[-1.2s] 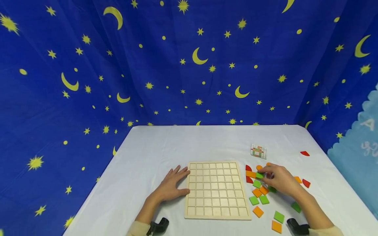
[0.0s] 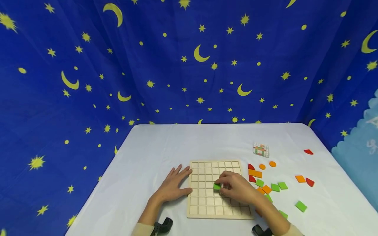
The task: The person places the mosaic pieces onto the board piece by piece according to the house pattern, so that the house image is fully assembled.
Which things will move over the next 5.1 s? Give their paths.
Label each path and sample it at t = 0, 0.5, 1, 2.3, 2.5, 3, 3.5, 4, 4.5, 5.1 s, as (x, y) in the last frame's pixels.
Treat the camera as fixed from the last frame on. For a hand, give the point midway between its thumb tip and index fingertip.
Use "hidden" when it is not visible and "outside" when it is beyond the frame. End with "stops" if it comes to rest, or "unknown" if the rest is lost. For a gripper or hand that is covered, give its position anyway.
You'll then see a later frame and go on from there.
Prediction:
green square tile: (217, 187) (205, 192) (201, 194) stops
green square tile: (260, 183) (260, 183) (260, 183) (260, 183) (260, 183) (260, 183) (260, 183) (261, 181) (261, 181) (245, 184)
right hand: (215, 188) (203, 193) (199, 196) (209, 189) (220, 185) (248, 179) (257, 182) (258, 182) (257, 183) (242, 185)

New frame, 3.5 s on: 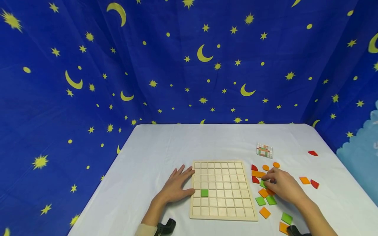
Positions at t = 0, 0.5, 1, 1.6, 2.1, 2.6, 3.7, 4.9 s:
green square tile: (263, 184) (265, 183) (264, 182) (248, 185) (231, 190) (217, 193) (204, 201) (205, 202)
right hand: (261, 183) (261, 183) (260, 184) (245, 186) (228, 192) (214, 195) (200, 203) (237, 187)

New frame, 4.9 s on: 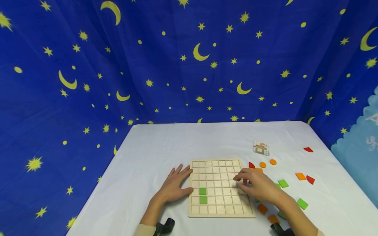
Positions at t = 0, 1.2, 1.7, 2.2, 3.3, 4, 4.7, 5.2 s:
green square tile: (277, 186) (276, 188) (277, 187) (273, 184) (231, 192) (213, 202) (202, 210) (203, 212)
right hand: (235, 185) (271, 190) (271, 188) (268, 186) (228, 194) (209, 204) (198, 214) (199, 214)

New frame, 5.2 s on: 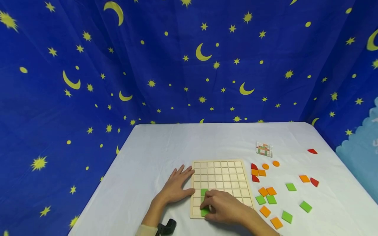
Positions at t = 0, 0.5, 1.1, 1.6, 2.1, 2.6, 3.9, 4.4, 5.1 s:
orange square tile: (255, 172) (255, 172) hidden hidden (255, 172) (256, 172) (238, 181) (226, 192) (215, 207)
right hand: (201, 215) (201, 213) (227, 184) (249, 173) (253, 174) (253, 174) (236, 182) (223, 194) (212, 210)

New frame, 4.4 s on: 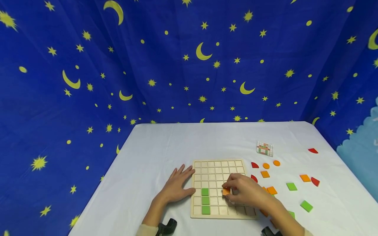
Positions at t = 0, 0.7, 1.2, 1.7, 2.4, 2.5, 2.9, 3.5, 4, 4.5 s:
orange square tile: (226, 191) (215, 207) stops
orange square tile: (272, 190) (272, 190) (272, 190) (272, 190) (272, 190) (272, 190) (272, 190) (274, 191) (269, 188) (251, 193)
right hand: (223, 193) (212, 210) (211, 211) (213, 210) (240, 194) (245, 192) (263, 189) (269, 192) (264, 189) (247, 195)

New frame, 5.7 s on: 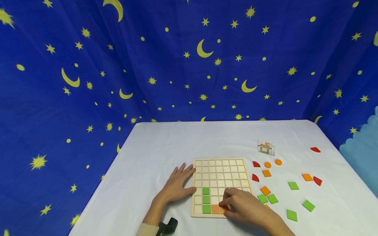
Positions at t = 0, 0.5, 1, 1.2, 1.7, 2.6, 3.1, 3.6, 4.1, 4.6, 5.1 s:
green square tile: (263, 199) (263, 199) (263, 199) (263, 199) (262, 196) (238, 190) (231, 191) stops
right hand: (220, 211) (225, 209) (252, 200) (259, 201) (258, 200) (236, 192) (228, 192) (233, 191) (262, 184) (286, 188) (290, 187)

